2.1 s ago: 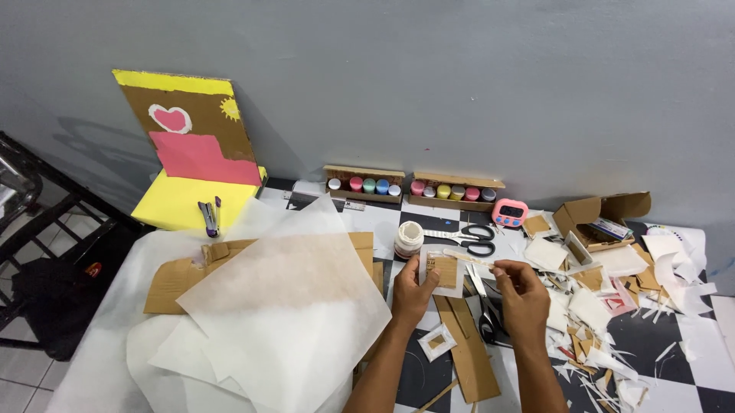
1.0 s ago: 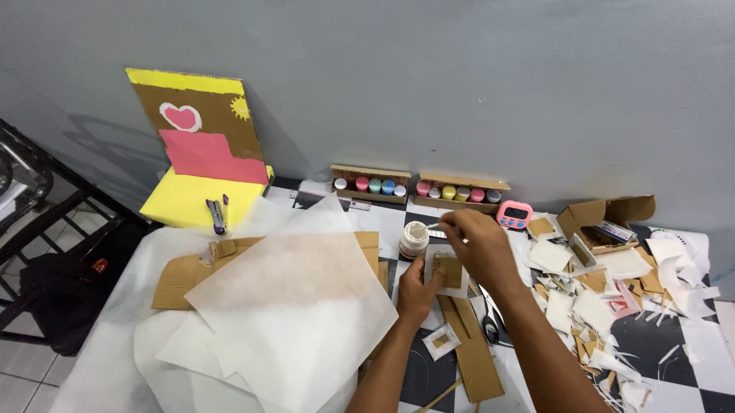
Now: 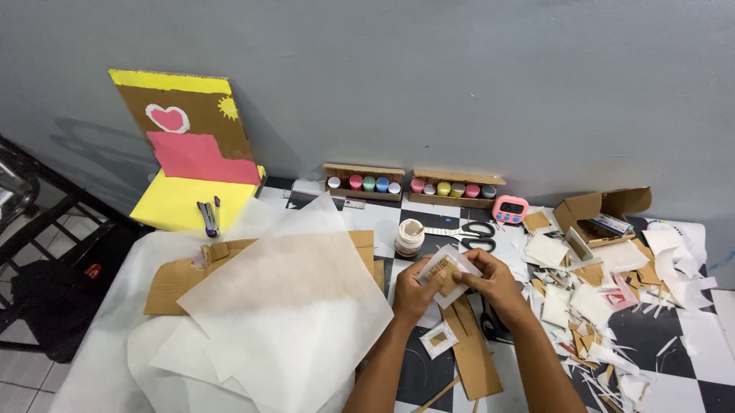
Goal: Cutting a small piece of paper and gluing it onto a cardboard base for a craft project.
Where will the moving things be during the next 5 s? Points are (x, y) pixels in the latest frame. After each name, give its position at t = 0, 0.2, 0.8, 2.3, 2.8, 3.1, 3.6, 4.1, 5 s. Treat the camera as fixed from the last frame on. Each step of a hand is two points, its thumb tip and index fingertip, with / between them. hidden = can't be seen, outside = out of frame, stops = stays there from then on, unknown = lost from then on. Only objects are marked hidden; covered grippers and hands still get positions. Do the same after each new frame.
left hand: (448, 275)/(445, 276) (446, 274)/(442, 268) (446, 278)/(442, 266) (445, 279)/(442, 267) (446, 280)/(443, 264) (447, 279)/(443, 272) (445, 277)/(441, 266) (443, 273)/(440, 255) (441, 269)/(439, 256)
right hand: (455, 277)/(456, 263) (455, 271)/(458, 260) (454, 273)/(458, 261) (472, 263)/(461, 265) (463, 269)/(461, 268) (463, 270)/(469, 267) (457, 278)/(457, 261) (456, 280)/(458, 255) (455, 285)/(461, 253)

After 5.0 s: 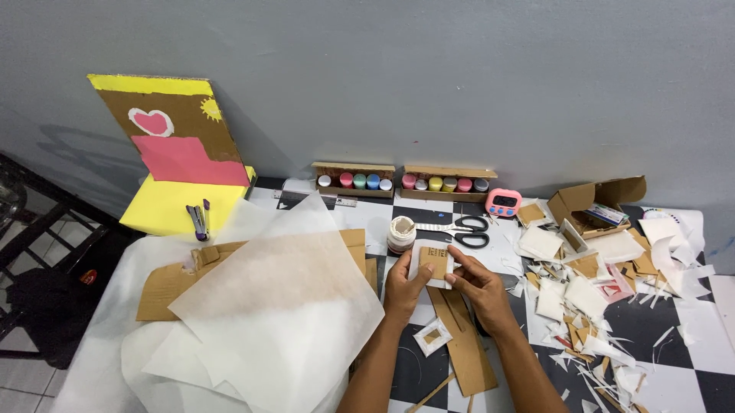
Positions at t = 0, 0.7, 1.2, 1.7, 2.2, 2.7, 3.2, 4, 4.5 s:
small cardboard square with white paper backing: (432, 264) (433, 263) (434, 264) (435, 268) (438, 265) (445, 259) (447, 264) (452, 260) (444, 262)
left hand: (432, 267)/(430, 254) (436, 270)/(435, 259) (435, 271)/(433, 267) (435, 275)/(433, 267) (436, 268)/(434, 261) (440, 274)/(433, 259) (439, 271)/(431, 254) (439, 270)/(440, 263) (443, 271)/(452, 259)
right hand: (447, 282)/(453, 249) (448, 282)/(455, 249) (445, 281)/(456, 240) (446, 280)/(446, 254) (443, 276)/(448, 269) (456, 266)/(457, 262) (459, 264)/(457, 260) (456, 262)/(461, 264) (449, 267)/(454, 266)

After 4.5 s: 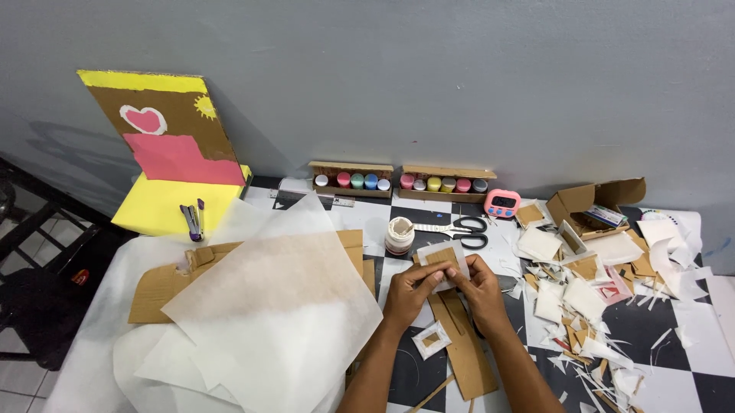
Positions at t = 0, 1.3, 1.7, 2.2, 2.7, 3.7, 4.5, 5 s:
left hand: (442, 273)/(451, 261) (433, 269)/(439, 250) (427, 274)/(434, 252) (433, 276)/(435, 248) stops
right hand: (448, 269)/(453, 267) (455, 265)/(456, 266) (456, 264)/(457, 264) (461, 262)/(461, 260) (461, 264)/(468, 255) (406, 225)/(405, 224) (408, 231)/(405, 229) (412, 219)/(410, 213)

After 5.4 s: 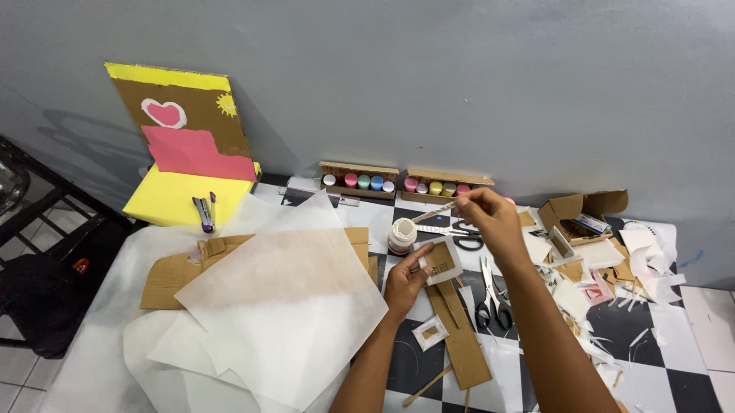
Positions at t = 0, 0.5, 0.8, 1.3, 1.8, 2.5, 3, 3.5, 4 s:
thin glue applicator stick: (435, 211) (407, 223) (409, 221) (412, 219) (414, 216) (469, 233) (472, 250) stops
right hand: (460, 203)/(456, 199) (416, 219)/(414, 216) (407, 224)/(411, 228) (410, 224)/(413, 228) (424, 208)/(425, 205) (504, 236)/(501, 232) (501, 257)/(498, 249) stops

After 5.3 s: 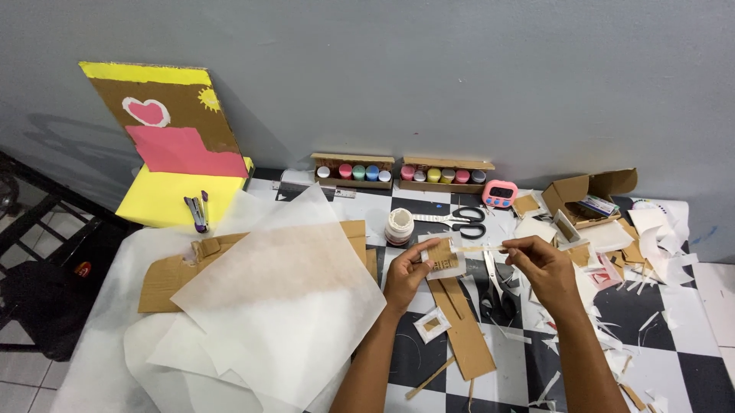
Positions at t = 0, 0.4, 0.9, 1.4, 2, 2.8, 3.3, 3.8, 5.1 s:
thin glue applicator stick: (479, 249) (478, 255) (477, 261) (481, 246) (478, 246) (478, 258) (480, 256) (479, 263) (479, 264)
right hand: (513, 253)/(505, 243) (512, 258)/(505, 250) (510, 264)/(502, 257) (509, 253)/(504, 245) (505, 250)/(498, 240) (512, 262)/(504, 252) (513, 262)/(506, 251) (513, 268)/(506, 256) (512, 269)/(506, 258)

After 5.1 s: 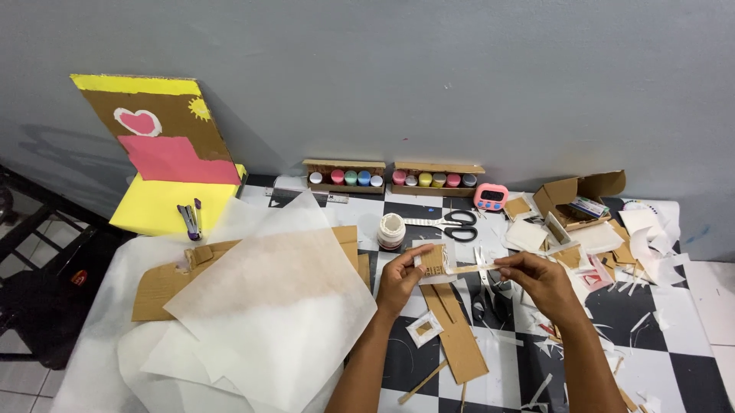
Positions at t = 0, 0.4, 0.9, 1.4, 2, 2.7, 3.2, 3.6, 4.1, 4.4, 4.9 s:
thin glue applicator stick: (472, 268) (474, 268) (470, 253) (472, 254) (472, 268) (471, 259) (472, 252) (470, 249) stops
right hand: (505, 274)/(499, 263) (506, 274)/(501, 263) (501, 259)/(496, 247) (504, 260)/(498, 249) (505, 274)/(499, 263) (503, 263)/(497, 253) (504, 258)/(499, 247) (499, 257)/(496, 245) (501, 256)/(496, 243) (500, 250)/(496, 237) (499, 250)/(493, 241)

